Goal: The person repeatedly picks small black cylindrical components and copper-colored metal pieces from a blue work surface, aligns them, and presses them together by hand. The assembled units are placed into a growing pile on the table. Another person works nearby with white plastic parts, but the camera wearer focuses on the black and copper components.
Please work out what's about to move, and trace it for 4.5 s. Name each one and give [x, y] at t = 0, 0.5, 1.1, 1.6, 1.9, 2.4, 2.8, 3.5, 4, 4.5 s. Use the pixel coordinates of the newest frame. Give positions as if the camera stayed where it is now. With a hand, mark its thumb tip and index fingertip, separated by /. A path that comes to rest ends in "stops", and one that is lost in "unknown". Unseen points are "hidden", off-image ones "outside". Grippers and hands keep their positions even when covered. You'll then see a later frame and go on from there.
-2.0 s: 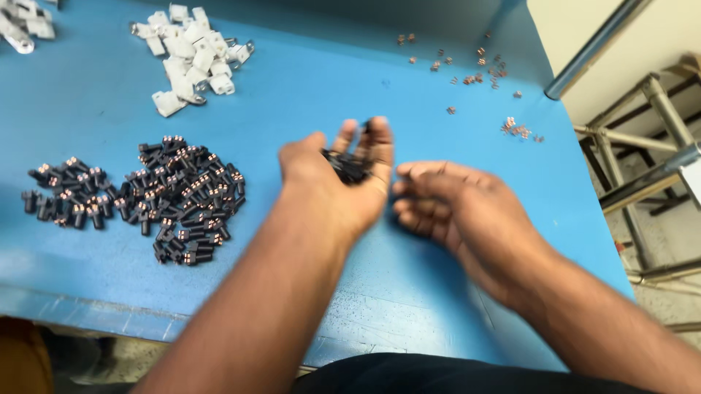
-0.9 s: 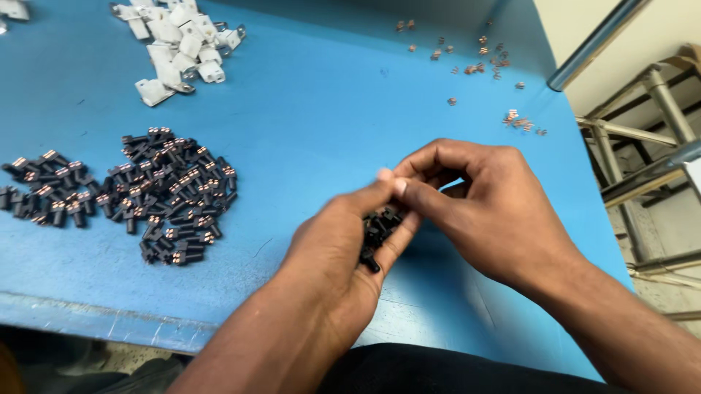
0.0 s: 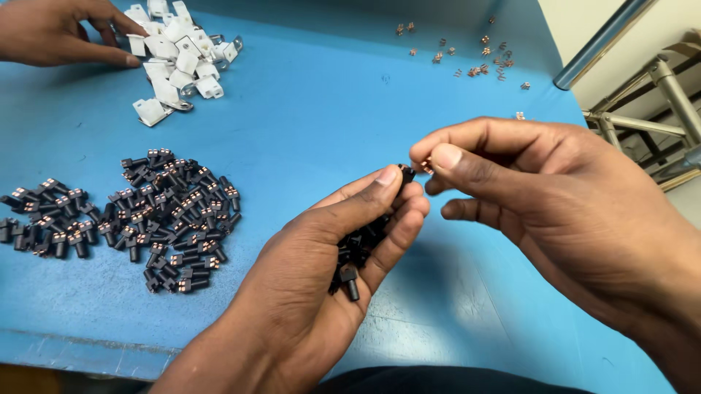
handful of black components: [361, 247] [359, 282] [350, 274] [305, 288] [278, 252] [326, 245] [351, 264] [364, 262] [358, 284] [234, 277]
black cylindrical component: [406, 174] [416, 190] [414, 188] [354, 186] [315, 183] stops
small copper piece: [427, 165] [420, 181] [362, 180] [331, 179] [317, 179] stops
small copper piece: hidden hidden hidden hidden hidden hidden hidden [341, 85] [341, 85] [336, 116]
left hand: [382, 176]/[406, 182] [385, 205]/[411, 193] [381, 197]/[402, 191] [292, 217]/[306, 213] [248, 216]/[274, 210] [314, 206]/[333, 201] [347, 226]/[361, 213] [366, 219]/[393, 212] [364, 238]/[389, 224] [224, 204]/[262, 193]
right hand: [456, 149]/[424, 161] [442, 160]/[417, 181] [429, 169]/[401, 179] [366, 178]/[355, 177] [322, 168]/[321, 156] [352, 284]/[351, 278] [454, 197]/[438, 189] [506, 203]/[484, 180] [402, 244]/[391, 235] [342, 78]/[347, 67]

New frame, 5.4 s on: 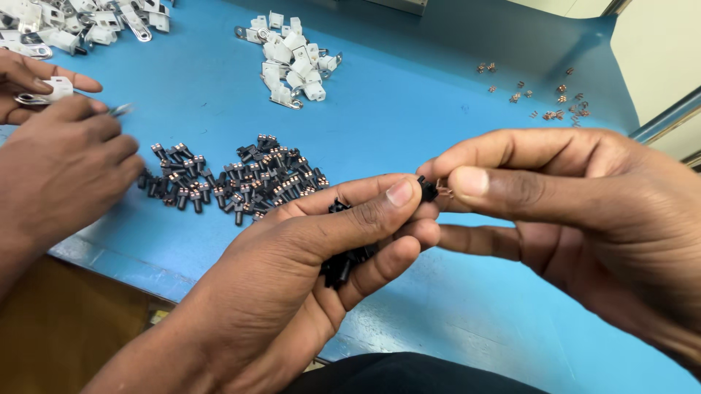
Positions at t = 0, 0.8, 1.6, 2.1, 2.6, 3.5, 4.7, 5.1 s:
handful of black components: [346, 260] [322, 289] [381, 263] [385, 269] [377, 270] [355, 274] [358, 266] [351, 278]
black cylindrical component: [427, 189] [397, 225] hidden hidden hidden hidden hidden hidden
black cylindrical component: hidden hidden [423, 202] [437, 199] [448, 183] [423, 200] hidden hidden
small copper piece: [487, 167] [487, 167] [484, 173] [472, 172] [447, 171] [414, 186] hidden hidden
left hand: [393, 193]/[425, 201] [326, 237]/[344, 245] [400, 191]/[413, 209] [409, 198]/[428, 202] [415, 189]/[441, 185] [390, 203]/[407, 202] [361, 200]/[387, 221] [354, 207]/[370, 230]
right hand: [469, 175]/[433, 186] [397, 214]/[397, 208] [494, 180]/[491, 172] [499, 162]/[474, 158] [480, 165]/[442, 160] [446, 205]/[421, 182] [519, 130]/[516, 103] [500, 154]/[504, 140]

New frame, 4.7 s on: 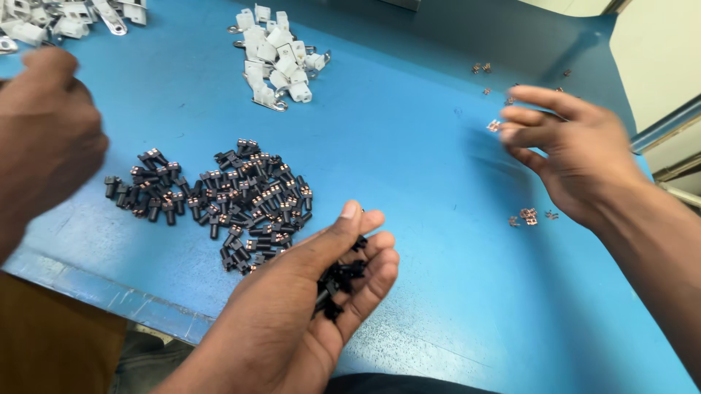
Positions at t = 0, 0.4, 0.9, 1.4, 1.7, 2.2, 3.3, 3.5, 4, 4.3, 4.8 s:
handful of black components: [338, 282] [330, 295] [309, 308] [308, 305] [327, 299] [327, 306] [323, 312] [319, 307] [353, 296] [355, 324] [275, 287]
black cylindrical component: [359, 242] [354, 245] [337, 255] [344, 241] [368, 231] [365, 240] [361, 248] [360, 234] [396, 219] [404, 243] [386, 226]
small copper piece: hidden hidden hidden hidden hidden hidden [387, 186] [377, 188] [407, 211] [398, 215] [388, 220]
small copper piece: hidden hidden hidden [517, 168] [545, 181] [369, 328] stops
left hand: [342, 213]/[370, 233] [334, 221]/[352, 243] [313, 236]/[336, 248] [323, 227]/[342, 240] [342, 225]/[359, 243] [342, 234]/[360, 248] [336, 243]/[356, 252] [335, 239]/[356, 243] [369, 217]/[400, 226] [375, 236]/[404, 251] [273, 248]/[287, 246]
right hand: [512, 137]/[510, 108] [492, 161]/[497, 145] [503, 182]/[501, 163] [504, 179]/[510, 149] [559, 191]/[575, 124] [559, 250]/[549, 232] [405, 200]/[413, 190] [387, 189]/[393, 178] [448, 222]/[436, 175] [443, 253]/[430, 211] [393, 237]/[389, 211]

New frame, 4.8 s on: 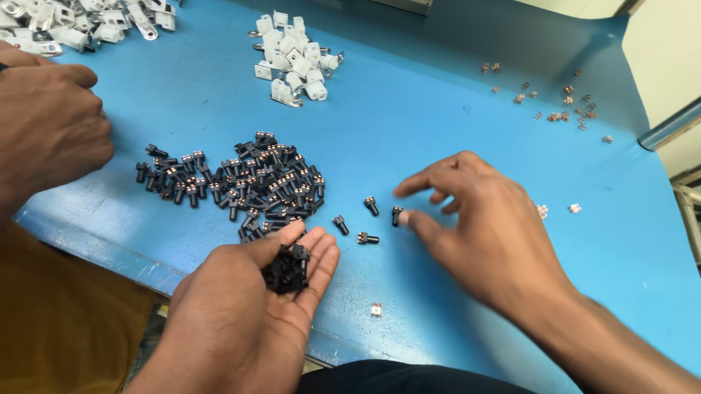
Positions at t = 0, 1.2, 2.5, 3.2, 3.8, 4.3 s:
handful of black components: [287, 270] [385, 279] [346, 307] [388, 287] [392, 291] [361, 284]
black cylindrical component: hidden hidden hidden [439, 215] [441, 210] [424, 229]
small copper piece: [377, 310] [445, 215] hidden hidden hidden hidden
small copper piece: hidden hidden hidden [477, 197] [445, 215] [425, 226]
left hand: [286, 233]/[299, 233] [402, 202]/[423, 221] [356, 262]/[372, 267] [412, 209]/[427, 230] [414, 207]/[431, 233] [357, 237]/[373, 247]
right hand: [402, 225]/[398, 201] [472, 206]/[443, 216] [435, 220]/[434, 226] [504, 212]/[492, 193] [475, 230]/[457, 211] [488, 229]/[488, 221]

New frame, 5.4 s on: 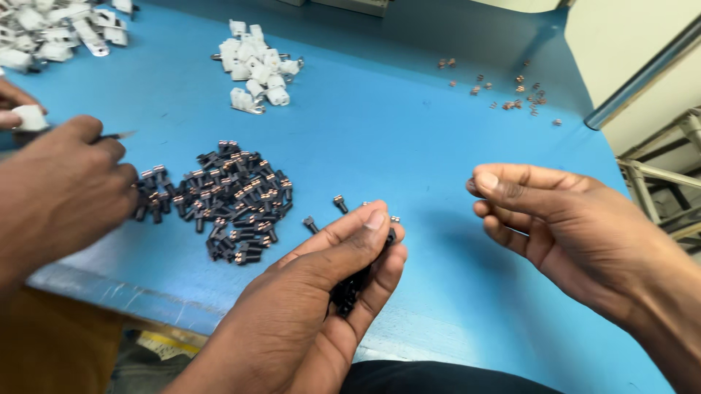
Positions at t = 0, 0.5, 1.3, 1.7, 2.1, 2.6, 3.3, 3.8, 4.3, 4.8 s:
handful of black components: [349, 290] [371, 258] [358, 267] [347, 263] [332, 286] [271, 307] [331, 296] [428, 361] [381, 278] [309, 281]
black cylindrical component: [390, 235] [420, 184] [415, 196] [414, 216] [413, 229] [361, 239] [361, 239] [361, 239] hidden hidden
black cylindrical component: hidden hidden hidden hidden hidden hidden [371, 220] [495, 278] [430, 208] [426, 230]
small copper piece: [472, 186] [420, 186] hidden hidden hidden hidden hidden [376, 255] hidden hidden
left hand: [368, 227]/[380, 224] [387, 186]/[406, 184] [387, 197]/[408, 204] [371, 195]/[390, 197] [329, 242]/[348, 240] [276, 241]/[305, 242] [349, 204]/[369, 235] [451, 248]/[470, 291] [400, 189]/[420, 223] [322, 231]/[343, 232]
right hand: [482, 181]/[467, 189] [444, 178]/[418, 188] [430, 192]/[411, 207] [410, 191]/[395, 191] [416, 211]/[419, 217] [512, 198]/[522, 199] [496, 167]/[477, 178] [492, 238]/[477, 253] [432, 178]/[426, 201] [428, 221]/[430, 224]

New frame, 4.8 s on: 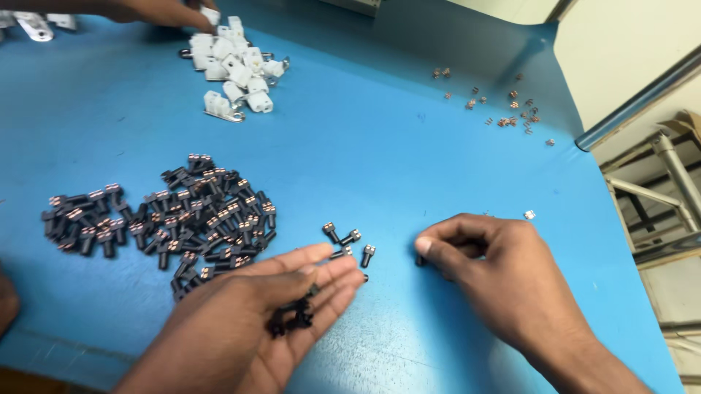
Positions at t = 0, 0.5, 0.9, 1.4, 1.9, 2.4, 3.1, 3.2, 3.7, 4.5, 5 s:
handful of black components: [291, 314] [335, 284] [341, 286] [360, 325] [342, 345] [318, 319] [297, 296] [309, 297] [327, 275] [321, 286] [247, 273]
black cylindrical component: [421, 257] hidden hidden hidden hidden hidden [390, 245] stops
black cylindrical component: hidden [343, 224] [368, 205] [412, 240] [407, 274] [383, 280] stops
black cylindrical component: hidden hidden hidden hidden hidden hidden [303, 247] [317, 245] [375, 204] [382, 199] [395, 249]
small copper piece: hidden hidden [439, 200] [413, 230] [398, 255] [384, 277] [382, 270] stops
left hand: [307, 259]/[329, 255] [345, 225]/[356, 233] [363, 218]/[387, 224] [404, 260]/[433, 288] [403, 287]/[412, 330] [380, 304]/[376, 354] [291, 237]/[316, 236] [301, 231]/[328, 240] [350, 204]/[365, 215] [358, 223]/[373, 217] [217, 234]/[244, 226]
right hand: [422, 246]/[423, 248] [484, 223]/[491, 220] [464, 195]/[447, 209] [424, 204]/[405, 240] [421, 254]/[410, 272] [412, 286]/[389, 284] [512, 207]/[524, 208] [530, 215]/[541, 217] [456, 186]/[434, 180] [410, 205]/[409, 175] [484, 173]/[471, 174]

